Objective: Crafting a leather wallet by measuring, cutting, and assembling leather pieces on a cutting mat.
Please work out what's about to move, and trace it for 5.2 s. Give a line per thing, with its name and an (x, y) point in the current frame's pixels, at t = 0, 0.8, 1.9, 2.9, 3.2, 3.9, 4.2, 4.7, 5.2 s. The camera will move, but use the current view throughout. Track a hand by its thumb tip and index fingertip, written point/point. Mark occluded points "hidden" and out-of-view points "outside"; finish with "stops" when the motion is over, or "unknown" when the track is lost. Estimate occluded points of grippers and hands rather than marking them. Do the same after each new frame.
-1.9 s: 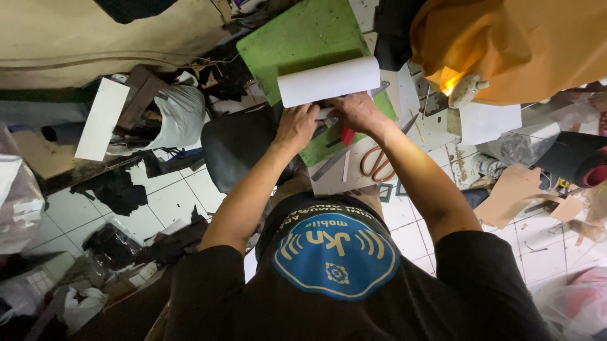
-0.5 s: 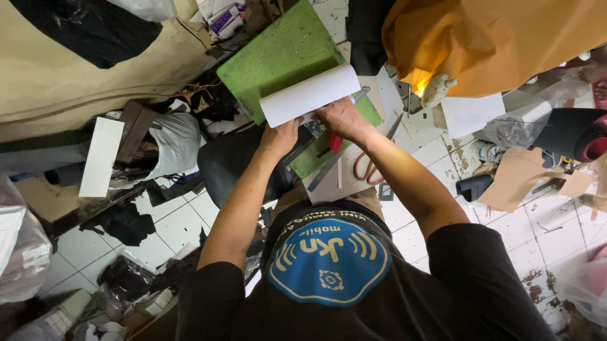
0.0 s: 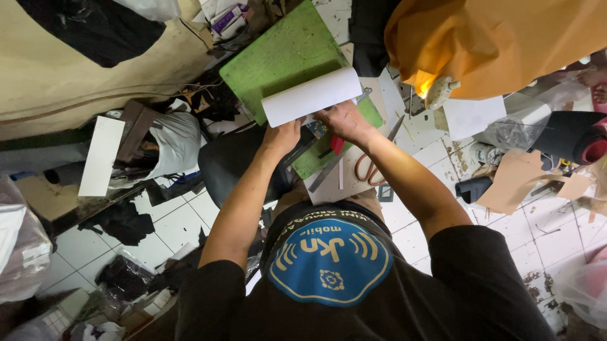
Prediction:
white printed paper sheet: (311, 98) (311, 97) (308, 93) (314, 92) (313, 95) (313, 91) (308, 101) (308, 129) (315, 130)
left hand: (303, 119)/(300, 100) (303, 117)/(296, 94) (301, 111)/(289, 76) (301, 114)/(297, 105) (300, 118)/(300, 109) (301, 108)/(299, 102) (294, 112)/(297, 106) (298, 132)/(298, 125) (306, 124)/(305, 119)
right hand: (320, 114)/(311, 112) (320, 120)/(310, 113) (316, 125)/(323, 117) (312, 111)/(320, 109) (321, 106)/(320, 106) (317, 108)/(316, 97) (318, 119)/(316, 102) (318, 134)/(318, 127) (326, 130)/(324, 122)

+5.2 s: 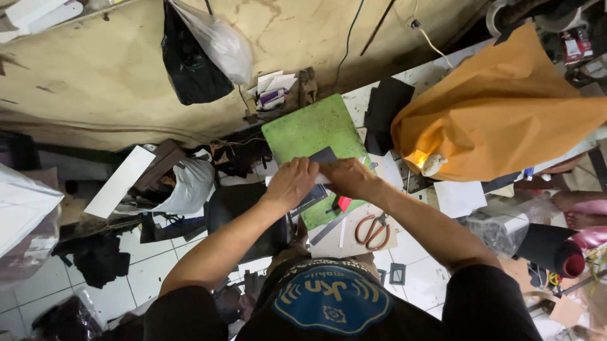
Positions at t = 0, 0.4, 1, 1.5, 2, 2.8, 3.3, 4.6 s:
white printed paper sheet: (316, 176) (302, 187) (317, 196) (309, 193) (313, 179) (318, 178) (324, 178) (353, 189)
left hand: (307, 172)/(307, 168) (314, 179)/(310, 176) (313, 214)/(302, 211) (309, 211)/(298, 210) (309, 199)/(297, 192) (310, 197)/(302, 191) (312, 198)/(305, 187) (342, 224)/(333, 172)
right hand: (325, 176)/(324, 169) (321, 195)/(323, 182) unknown

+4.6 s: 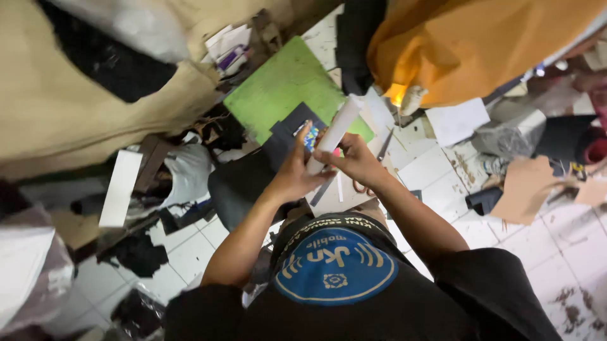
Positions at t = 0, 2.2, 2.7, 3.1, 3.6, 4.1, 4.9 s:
red utility knife: (337, 152) (337, 152) (337, 152) (337, 152) (337, 152) (367, 131) (356, 136)
left hand: (331, 175)/(310, 122) (398, 242)/(392, 242) (416, 221)/(406, 216) (360, 145)/(359, 129) (334, 113)/(325, 91) (330, 113)/(316, 88) (322, 112)/(314, 86)

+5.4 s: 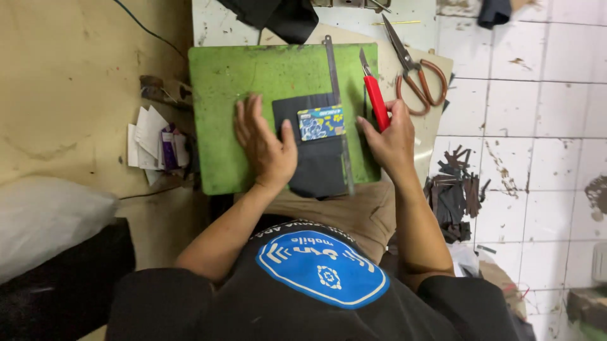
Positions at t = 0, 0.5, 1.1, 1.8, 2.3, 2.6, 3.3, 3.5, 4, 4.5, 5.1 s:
red utility knife: (375, 96) (403, 100) (423, 169) (452, 189) (431, 195) (400, 183) (417, 170) (414, 169) (403, 180) stops
blue patterned card: (322, 123) (322, 123) (322, 123) (413, 143) (358, 136) stops
thin dark metal ruler: (340, 114) (340, 114) (340, 114) (437, 117) (373, 128) stops
black leather wallet panel with card slots: (313, 147) (313, 147) (336, 140) (335, 136) (327, 133) (292, 149) (300, 150) (295, 150) (261, 145) stops
left hand: (290, 123)/(260, 95) (336, 141)/(324, 104) (343, 156)/(333, 116) (333, 133)/(331, 88) (301, 116)/(288, 109) (259, 141)/(246, 127) (271, 139)/(263, 122) (278, 125)/(272, 103) (261, 81)/(256, 57) outside (265, 131)/(252, 77)
right hand: (358, 122)/(382, 110) (391, 122)/(405, 110) (393, 178)/(403, 177) (405, 186)/(428, 164) (408, 203)/(416, 184) (393, 189)/(397, 166) (396, 178)/(402, 170) (393, 178)/(401, 172) (382, 188)/(395, 178) (376, 193)/(390, 179) (376, 189)/(388, 181)

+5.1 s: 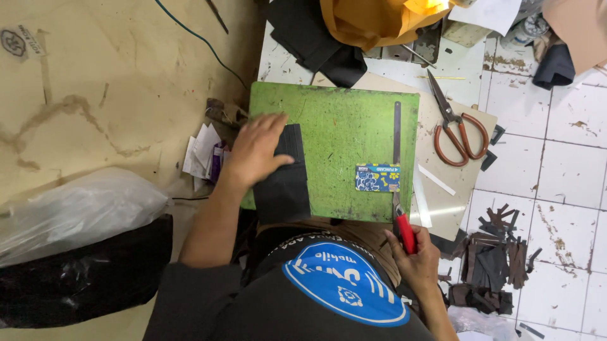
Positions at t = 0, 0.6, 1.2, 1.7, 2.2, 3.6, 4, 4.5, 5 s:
red utility knife: (405, 230) (415, 229) (392, 170) (373, 140) (370, 141) hidden hidden hidden hidden
black leather wallet panel with card slots: (282, 175) (313, 61) (316, 39) hidden hidden hidden hidden hidden hidden
stack of black leather panels: hidden hidden hidden hidden hidden (425, 267) (422, 258) (404, 258) (413, 253)
left hand: (288, 161)/(283, 112) (296, 23)/(283, 1) (301, 78)/(291, 55) (351, 139)/(351, 125) (368, 165)/(374, 146) (453, 287)/(458, 281) (442, 280)/(444, 276) (465, 286)/(467, 281) (463, 288)/(466, 282)
right hand: (388, 236)/(404, 230) (402, 237)/(416, 232) (390, 186)/(402, 171) (384, 161)/(394, 147) (410, 181)/(418, 172) (417, 281)/(412, 293) (420, 268)/(420, 285) (404, 264)/(412, 287) (412, 257)/(412, 267)

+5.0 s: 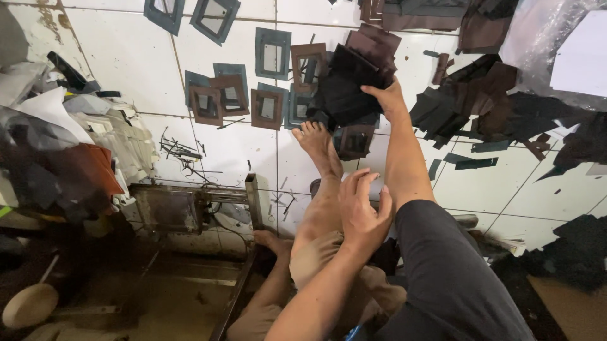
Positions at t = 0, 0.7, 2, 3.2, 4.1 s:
stack of black leather panels: (347, 87) (344, 93) (400, 262) outside outside
left hand: (384, 188)/(378, 176) (393, 195)/(388, 184) outside outside outside
right hand: (353, 88)/(375, 75) (344, 103)/(373, 83) (443, 286)/(489, 268) outside outside

